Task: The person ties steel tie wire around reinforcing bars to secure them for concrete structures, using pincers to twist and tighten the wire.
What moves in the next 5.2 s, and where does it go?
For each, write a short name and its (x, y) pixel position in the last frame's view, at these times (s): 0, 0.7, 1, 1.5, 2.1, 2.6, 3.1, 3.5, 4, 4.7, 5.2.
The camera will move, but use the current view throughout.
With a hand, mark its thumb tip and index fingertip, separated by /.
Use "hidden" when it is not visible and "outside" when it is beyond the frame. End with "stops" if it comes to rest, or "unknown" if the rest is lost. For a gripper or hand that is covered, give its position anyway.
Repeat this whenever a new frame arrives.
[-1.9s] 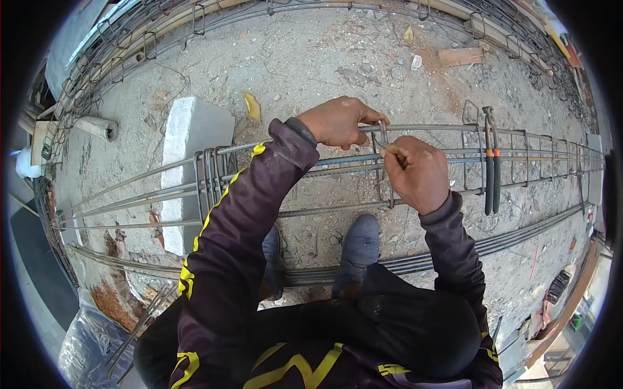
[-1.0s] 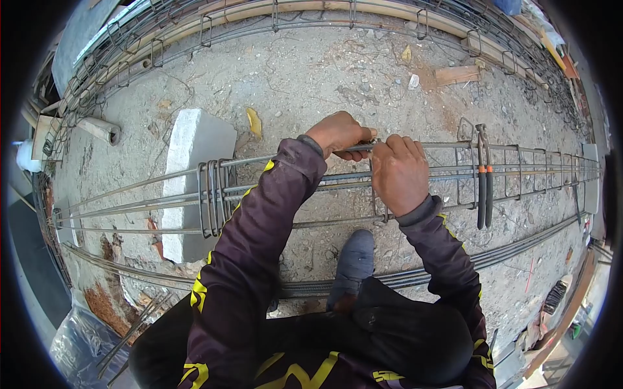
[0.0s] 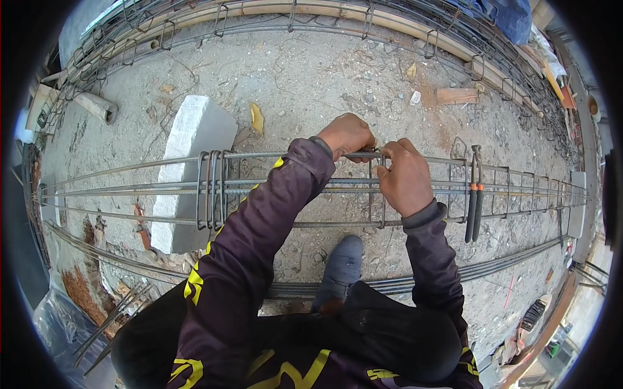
piece of steel tie wire: (379, 151) (379, 149) (379, 149) (382, 148) (387, 147) (388, 146) (397, 149) (399, 147) (398, 146) (383, 154) (382, 154)
left hand: (369, 146)/(369, 152) (372, 140)/(371, 145) (379, 165)/(374, 148) (387, 159)/(376, 149) (391, 156)/(381, 148) (386, 154)/(382, 151) stops
right hand: (381, 169)/(388, 156) (384, 157)/(387, 152) (385, 153)/(387, 152) (393, 148)/(387, 145) (390, 153)/(385, 148) (391, 154)/(375, 144) (400, 136)/(394, 119) (423, 182)/(408, 164) (423, 186)/(409, 164) (411, 180)/(408, 171) (405, 175)/(406, 169)

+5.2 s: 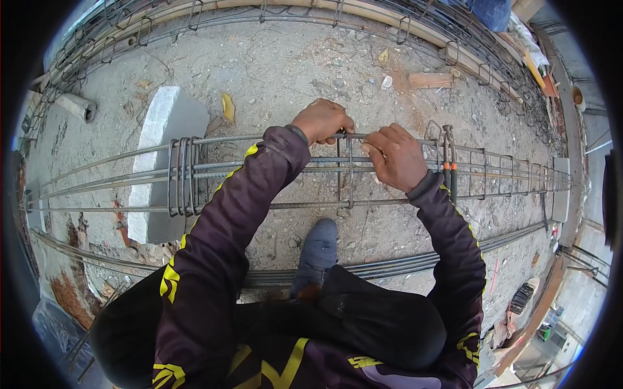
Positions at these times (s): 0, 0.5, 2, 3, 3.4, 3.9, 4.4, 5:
pincers with black and orange handles: (449, 165) (449, 165) (449, 165) (449, 165) (449, 165) (449, 165) (449, 165) (463, 129)
piece of steel tie wire: (348, 132) (349, 134) (347, 124) (340, 122) (339, 118) (348, 125) (357, 108) (357, 108)
left hand: (351, 129)/(347, 132) (350, 127)/(347, 132) (355, 145)/(338, 146) (353, 148)/(343, 149) (353, 147)/(343, 149) (353, 147)/(343, 150) (357, 151)/(346, 150) (353, 148)/(343, 148)
right hand: (371, 151)/(372, 146) (367, 153)/(360, 152) (347, 123)/(345, 119) (344, 109)/(338, 109) (340, 113)/(338, 107) (357, 123)/(362, 121) (444, 147)/(460, 129) (469, 155)/(461, 147)

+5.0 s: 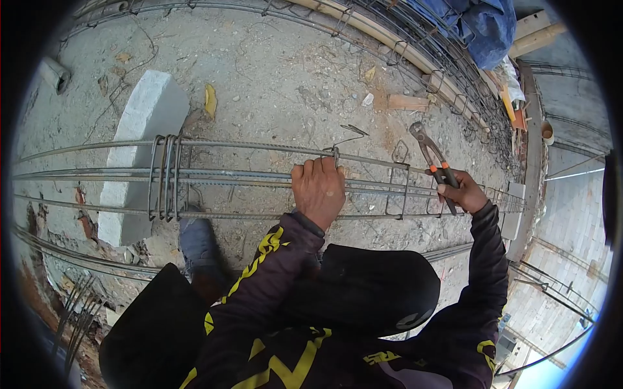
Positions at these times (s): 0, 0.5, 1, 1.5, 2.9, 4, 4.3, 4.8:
pincers with black and orange handles: (437, 165) (370, 118) (356, 107) (351, 104) (335, 127) (366, 117) (363, 113) (347, 107)
piece of steel tie wire: (350, 133) (350, 133) (350, 133) (350, 133) (324, 132) (335, 125) (342, 137) (339, 141)
right hand: (438, 189)/(432, 180) (398, 102)/(361, 97) (378, 81)/(342, 88) (365, 79)/(341, 84) (335, 130)/(329, 122) (391, 98)/(371, 88) (382, 103)/(367, 91) (361, 88)/(343, 91)

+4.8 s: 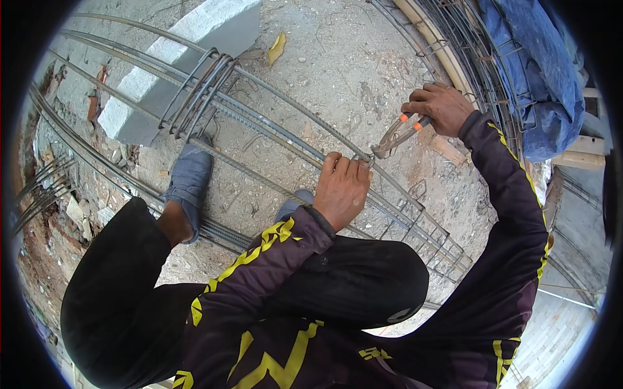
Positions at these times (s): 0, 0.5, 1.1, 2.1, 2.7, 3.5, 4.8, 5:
pincers with black and orange handles: (407, 124) (411, 141) (409, 166) (396, 160) (416, 138) (426, 156) (421, 168) (403, 157)
piece of steel tie wire: (382, 151) (399, 160) (394, 176) (386, 153) (392, 135) (395, 167) (399, 148) hidden
left hand: (368, 176)/(362, 163) (368, 175)/(363, 163) (367, 176)/(361, 163) (366, 176)/(360, 165) (368, 175)/(363, 166) (368, 172)/(361, 162) (424, 170)/(433, 136) (442, 171)/(445, 121)
right hand: (426, 115)/(409, 108) (421, 151)/(429, 138) (417, 187)/(420, 164) (395, 170)/(397, 166) (435, 137)/(428, 117) (426, 153)/(441, 168) (466, 183)/(464, 165) (462, 180)/(468, 171)

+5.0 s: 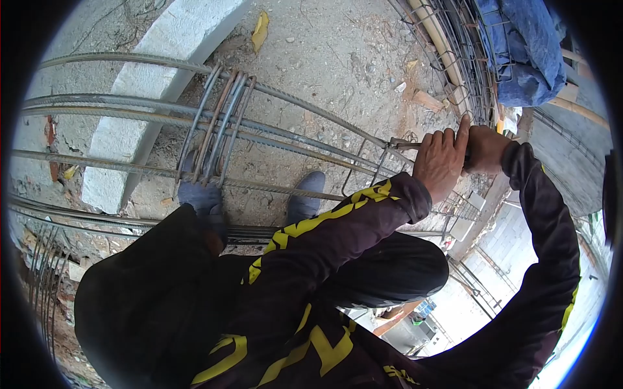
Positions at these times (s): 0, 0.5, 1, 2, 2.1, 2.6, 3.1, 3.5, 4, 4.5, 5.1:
pincers with black and orange handles: (419, 146) (441, 147) (444, 153) (459, 148) (457, 162) (449, 159) (477, 145) (499, 192) (394, 208) (370, 207) (389, 182)
piece of steel tie wire: hidden hidden hidden hidden hidden (426, 129) (502, 130) (470, 141) (368, 179) (255, 102) (264, 168)
left hand: (453, 160)/(457, 119) (450, 148)/(452, 121) (459, 159)/(462, 125) (454, 154)/(449, 141) (454, 181)/(455, 155) (448, 114)/(431, 100) (535, 146)/(512, 121) (589, 294)/(592, 267) (355, 211)/(313, 168) (236, 96)/(222, 83) (244, 172)/(241, 157)
right hand: (468, 167)/(472, 158) (469, 138)/(471, 128) (473, 155)/(477, 134) (470, 155)/(473, 151) (464, 176)/(471, 172) (468, 202)/(465, 185) (463, 196)/(460, 167) (474, 259)/(459, 230) (421, 264)/(381, 210) (381, 246)/(370, 180) (319, 202)/(327, 169)

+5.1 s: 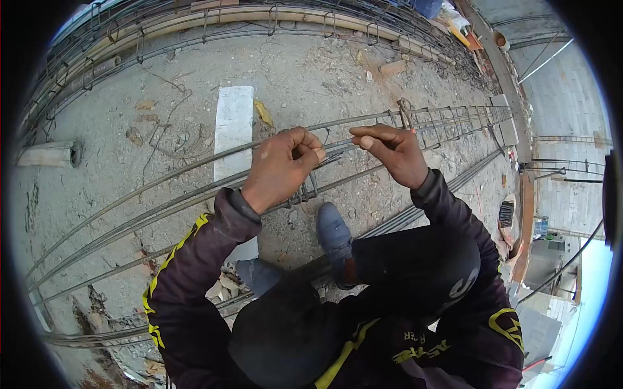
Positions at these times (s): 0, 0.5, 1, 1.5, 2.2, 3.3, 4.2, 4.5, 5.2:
piece of steel tie wire: (329, 149) (295, 149) (322, 183) (296, 184) (246, 178) hidden hidden hidden hidden
rectangular steel stirrup: hidden hidden hidden hidden hidden (302, 168) (336, 157) stops
left hand: (322, 155)/(316, 154) (293, 161)/(296, 166) (323, 200)/(337, 197) (304, 199)/(298, 201) (246, 195)/(249, 189) (310, 141)/(296, 122) (341, 136)/(323, 123) (344, 134)/(325, 123) (341, 130)/(327, 124)
right hand: (361, 144)/(355, 133) (303, 144)/(298, 135) (318, 175)/(309, 170) (299, 174)/(293, 172) (274, 190)/(258, 157) (309, 203)/(300, 196) (344, 183)/(331, 180) (347, 182)/(333, 177) (344, 184)/(330, 183)

